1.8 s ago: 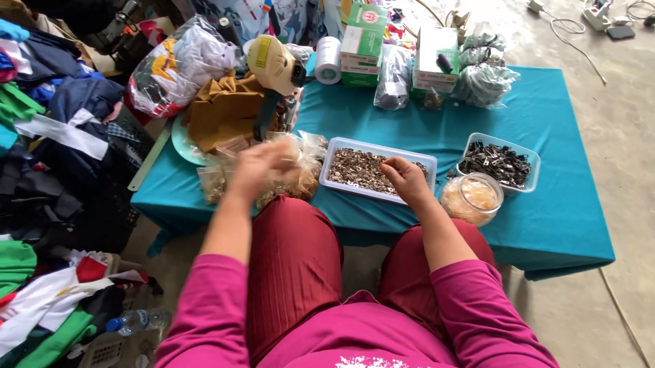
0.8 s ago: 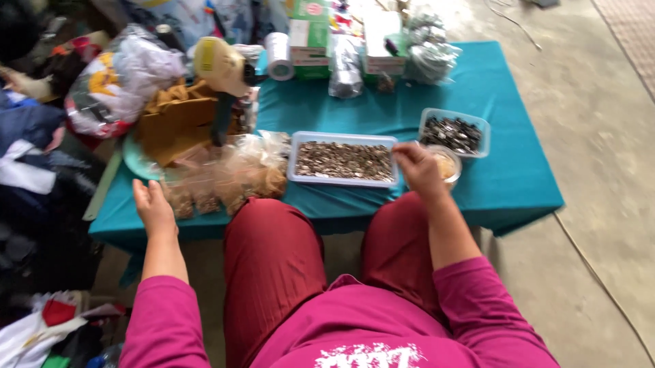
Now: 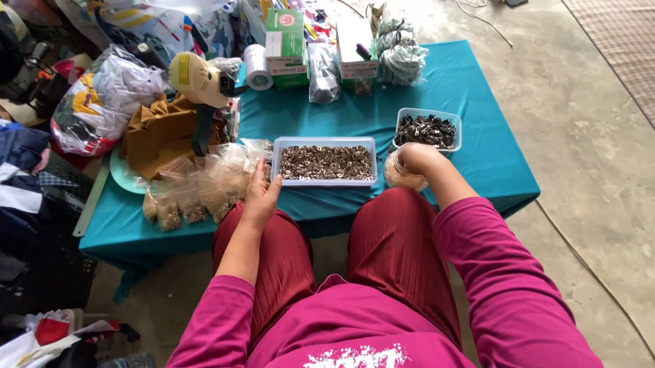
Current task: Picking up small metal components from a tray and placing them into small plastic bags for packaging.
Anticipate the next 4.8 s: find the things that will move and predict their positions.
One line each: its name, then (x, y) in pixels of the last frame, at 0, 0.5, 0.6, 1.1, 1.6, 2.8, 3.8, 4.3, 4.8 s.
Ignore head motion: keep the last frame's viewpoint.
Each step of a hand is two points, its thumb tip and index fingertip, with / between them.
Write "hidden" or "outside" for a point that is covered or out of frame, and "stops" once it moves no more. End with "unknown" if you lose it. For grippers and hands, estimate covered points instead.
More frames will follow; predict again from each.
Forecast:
small clear zip bag: hidden hidden (408, 161) (418, 150) (336, 186) (323, 218) (316, 228) (315, 198) (313, 191)
left hand: (281, 178)/(264, 156) (285, 183)/(267, 158) (286, 184)/(269, 157) (292, 188)/(284, 166) (336, 202)/(340, 201) (322, 210)/(327, 211) (321, 210)/(322, 214) (318, 184)/(320, 186) (306, 166)/(320, 174)
right hand: (407, 165)/(401, 166) (408, 160)/(407, 158) (413, 155)/(412, 152) (434, 144)/(438, 145) (345, 184)/(348, 171) (333, 200)/(329, 194) (325, 212)/(325, 207) (321, 185)/(322, 182) (320, 178)/(318, 174)

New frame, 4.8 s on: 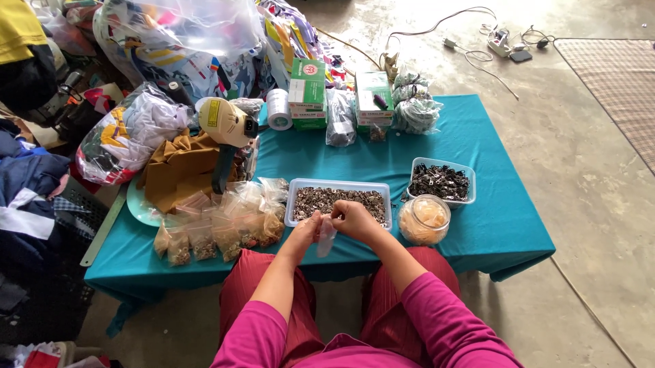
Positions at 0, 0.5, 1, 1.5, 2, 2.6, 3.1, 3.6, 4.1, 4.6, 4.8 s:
small clear zip bag: (325, 236) (331, 246) (328, 243) (326, 242) (322, 231) (313, 216) (312, 204) (315, 203) (324, 208) stops
left hand: (321, 211)/(334, 220) (332, 223)/(341, 222) (335, 227)/(340, 221) (337, 227)/(341, 223) (330, 213)/(333, 207) (317, 201)/(317, 194) (324, 208)/(313, 189) (326, 207)/(316, 189) (331, 211)/(327, 196) stops
right hand: (333, 222)/(331, 219) (335, 228)/(330, 226) (338, 228)/(331, 231) (335, 227)/(325, 227) (337, 202)/(330, 199) (339, 221)/(340, 207) (347, 216)/(341, 212) (346, 195)/(345, 188) (327, 210)/(328, 203) (327, 212)/(326, 210) (330, 205)/(330, 207)

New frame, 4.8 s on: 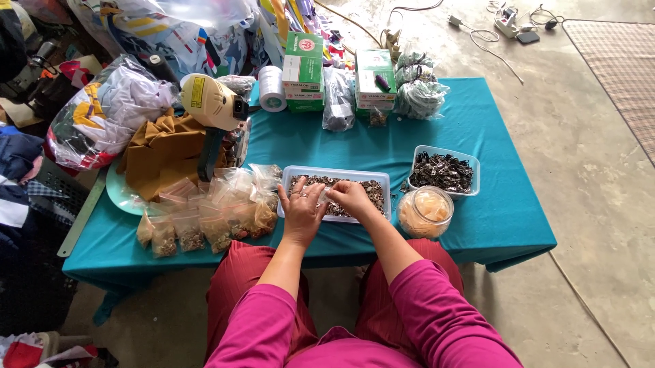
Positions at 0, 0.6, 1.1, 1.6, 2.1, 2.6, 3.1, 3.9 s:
left hand: (329, 201)/(324, 185) (321, 204)/(314, 183) (318, 202)/(310, 179) (322, 195)/(312, 172) (328, 191)/(320, 169) (331, 200)/(327, 178) stops
right hand: (328, 194)/(327, 196) (323, 212)/(323, 194) (338, 202)/(331, 201) (344, 180)/(343, 172) (345, 178)/(343, 167) (340, 184)/(336, 171) stops

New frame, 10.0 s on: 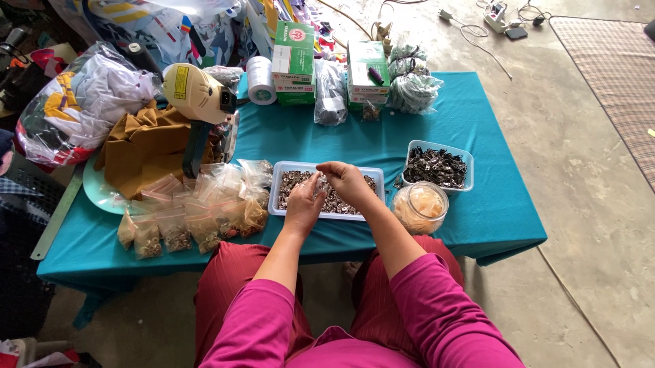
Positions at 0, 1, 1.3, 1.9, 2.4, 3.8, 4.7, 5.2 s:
small clear zip bag: (320, 185) (306, 180) (308, 180) (308, 183) (311, 184) (320, 187) stops
left hand: (324, 194)/(320, 171) (314, 181)/(302, 163) (317, 184)/(306, 164) (319, 186)/(309, 166) (319, 188)/(310, 167) (324, 195)/(319, 172) stops
right hand: (328, 176)/(316, 167) (340, 194)/(334, 184) (338, 211)/(333, 194) (328, 208)/(321, 190) (341, 191)/(333, 183) (331, 182)/(319, 174) (329, 182)/(318, 170) (331, 180)/(316, 168)

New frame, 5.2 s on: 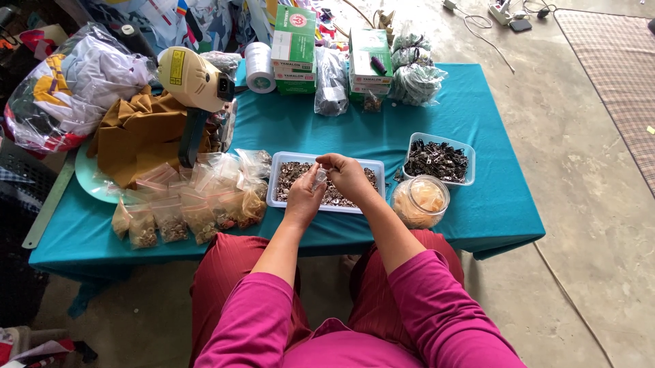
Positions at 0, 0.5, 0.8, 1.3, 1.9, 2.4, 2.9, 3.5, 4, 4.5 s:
small clear zip bag: (319, 179) (319, 179) (318, 179) (319, 178) (321, 179) (325, 180) (326, 185) (202, 165) (107, 226) (99, 244)
left hand: (323, 186)/(319, 163) (324, 185)/(319, 162) (324, 185)/(319, 162) (323, 185)/(318, 162) (326, 184)/(322, 161) (335, 190)/(329, 163) (341, 195)/(340, 183) (223, 165)/(226, 165) (103, 221)/(93, 219) (126, 194)/(96, 194)
right hand: (331, 171)/(317, 159) (332, 172)/(316, 155) (329, 170)/(317, 156) (330, 173)/(319, 158) (341, 176)/(326, 176) (329, 169)/(328, 162) (327, 174)/(331, 174) (332, 176)/(332, 164) (361, 167)/(358, 158) (418, 188)/(420, 186)

